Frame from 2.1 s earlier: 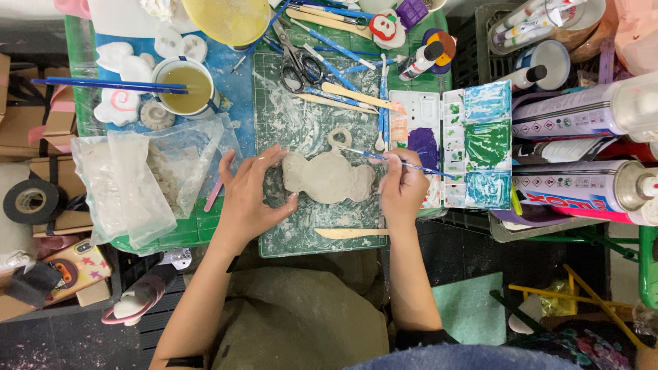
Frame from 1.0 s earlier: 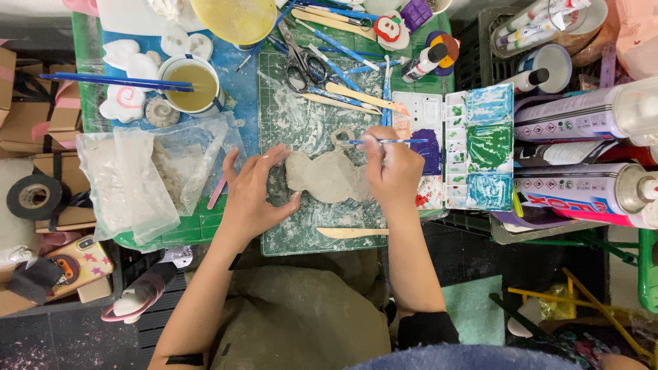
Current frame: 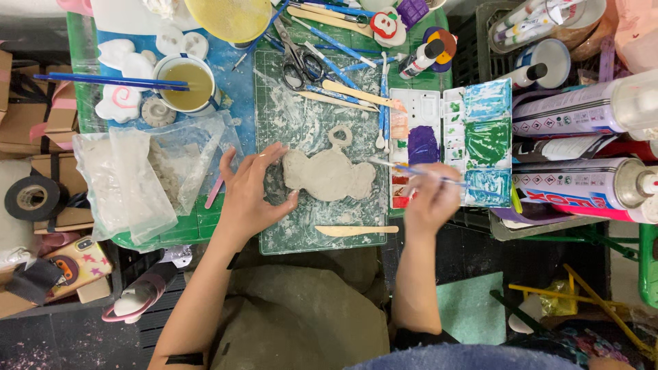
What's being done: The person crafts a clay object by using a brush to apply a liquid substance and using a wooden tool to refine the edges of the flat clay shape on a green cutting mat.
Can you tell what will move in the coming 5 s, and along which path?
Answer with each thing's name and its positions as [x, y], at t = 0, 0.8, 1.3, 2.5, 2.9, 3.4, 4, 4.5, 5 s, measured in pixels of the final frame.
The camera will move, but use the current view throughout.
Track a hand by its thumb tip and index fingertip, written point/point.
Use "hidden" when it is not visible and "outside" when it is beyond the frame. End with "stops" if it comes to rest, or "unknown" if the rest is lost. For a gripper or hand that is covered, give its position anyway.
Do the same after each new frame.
thin blue paintbrush: [422, 174] outside [481, 138] [406, 230] [400, 232] [400, 224] [402, 223] [404, 232] [407, 235]
right hand: [436, 171]/[427, 168] outside [479, 118]/[471, 125] [396, 222]/[391, 222] [394, 224]/[387, 224] [396, 219]/[388, 219] [396, 217]/[388, 216] [396, 224]/[389, 221] [396, 223]/[389, 223]

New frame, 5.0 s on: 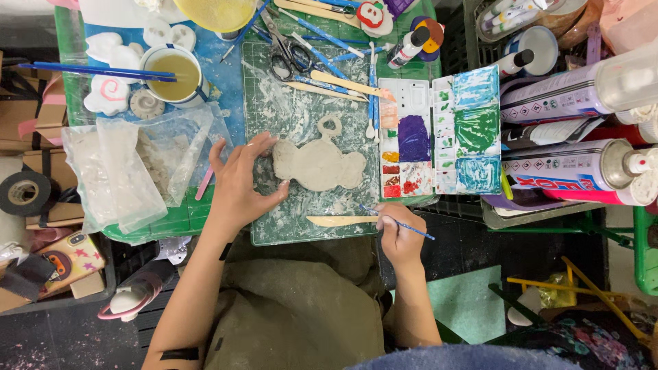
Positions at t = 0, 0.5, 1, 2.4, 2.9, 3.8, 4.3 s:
thin blue paintbrush: [399, 224] [412, 200] [389, 149] [380, 160] [378, 165] [379, 163] [364, 122]
right hand: [387, 212]/[381, 213] [432, 192]/[419, 197] [393, 144]/[385, 143] [380, 155]/[374, 151] [377, 159]/[368, 156] [380, 156]/[370, 157] [357, 118]/[350, 121]

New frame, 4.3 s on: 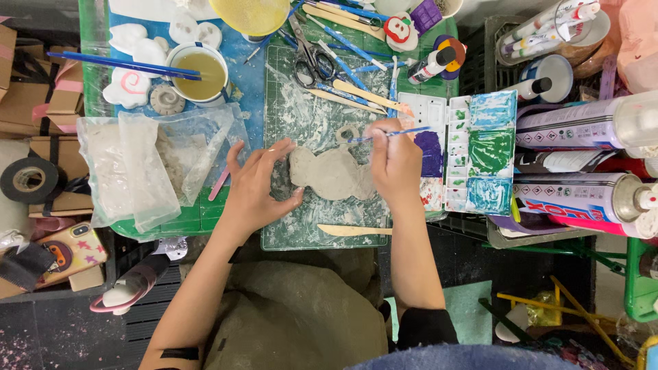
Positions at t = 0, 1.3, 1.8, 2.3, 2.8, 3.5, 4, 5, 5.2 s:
thin blue paintbrush: [386, 136] [396, 159] [405, 162] [412, 227] [404, 214] [408, 198] [417, 218] [394, 234] [405, 234]
right hand: [379, 131]/[371, 134] [391, 151]/[382, 153] [401, 156]/[389, 159] [407, 221]/[398, 221] [411, 207]/[401, 209] [406, 192]/[396, 199] [408, 212]/[397, 213] [382, 226]/[379, 227] [391, 224]/[383, 223]

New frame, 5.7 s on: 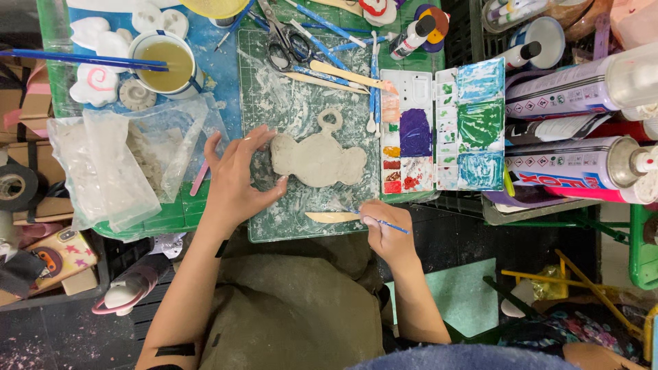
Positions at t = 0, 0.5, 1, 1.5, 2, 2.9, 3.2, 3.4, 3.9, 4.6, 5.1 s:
thin blue paintbrush: [375, 220] [389, 220] [395, 222] [409, 221] [390, 214] [410, 169] [389, 142] [385, 142] [388, 148] [395, 152] [369, 155]
right hand: [365, 213]/[363, 212] [377, 212]/[374, 211] [380, 210]/[374, 212] [393, 206]/[384, 208] [383, 209]/[375, 208] [412, 164]/[400, 165] [388, 139]/[382, 137] [385, 141]/[380, 138] [386, 149]/[381, 143] [390, 150]/[386, 147] [357, 151]/[353, 144]

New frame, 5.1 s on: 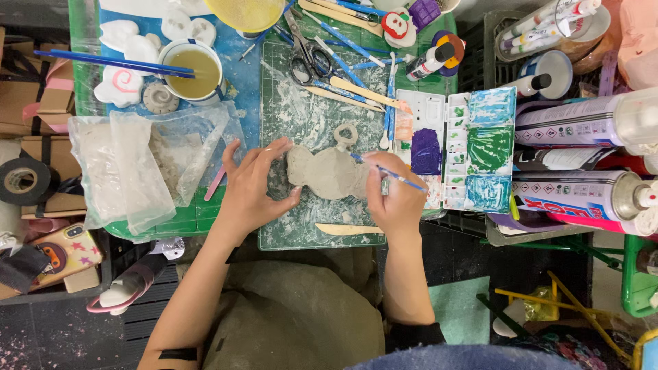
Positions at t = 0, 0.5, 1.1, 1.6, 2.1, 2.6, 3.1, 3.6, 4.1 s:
thin blue paintbrush: [386, 171] [388, 155] [404, 153] [394, 159] [401, 162] [395, 156] [402, 149] [400, 149] [374, 136]
right hand: [374, 167]/[371, 159] [376, 157]/[373, 151] [398, 155]/[398, 149] [390, 159]/[387, 154] [397, 162]/[394, 155] [386, 154]/[385, 148] [398, 150]/[393, 145] [393, 148]/[392, 147] [366, 137]/[369, 135]

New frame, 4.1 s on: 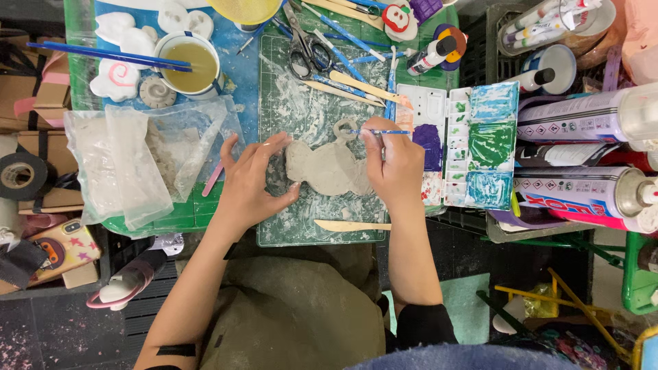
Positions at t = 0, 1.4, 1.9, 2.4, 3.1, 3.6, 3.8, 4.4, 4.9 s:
thin blue paintbrush: [374, 132] [409, 156] [396, 149] [387, 140] [321, 92] [367, 109] [397, 123] [400, 141] [397, 128]
right hand: [366, 132]/[369, 130] [403, 153]/[399, 150] [388, 147]/[386, 142] [377, 137]/[371, 134] [323, 111]/[329, 103] [360, 115]/[361, 117] [389, 126]/[382, 128] [393, 141]/[387, 139] [394, 128]/[384, 126]

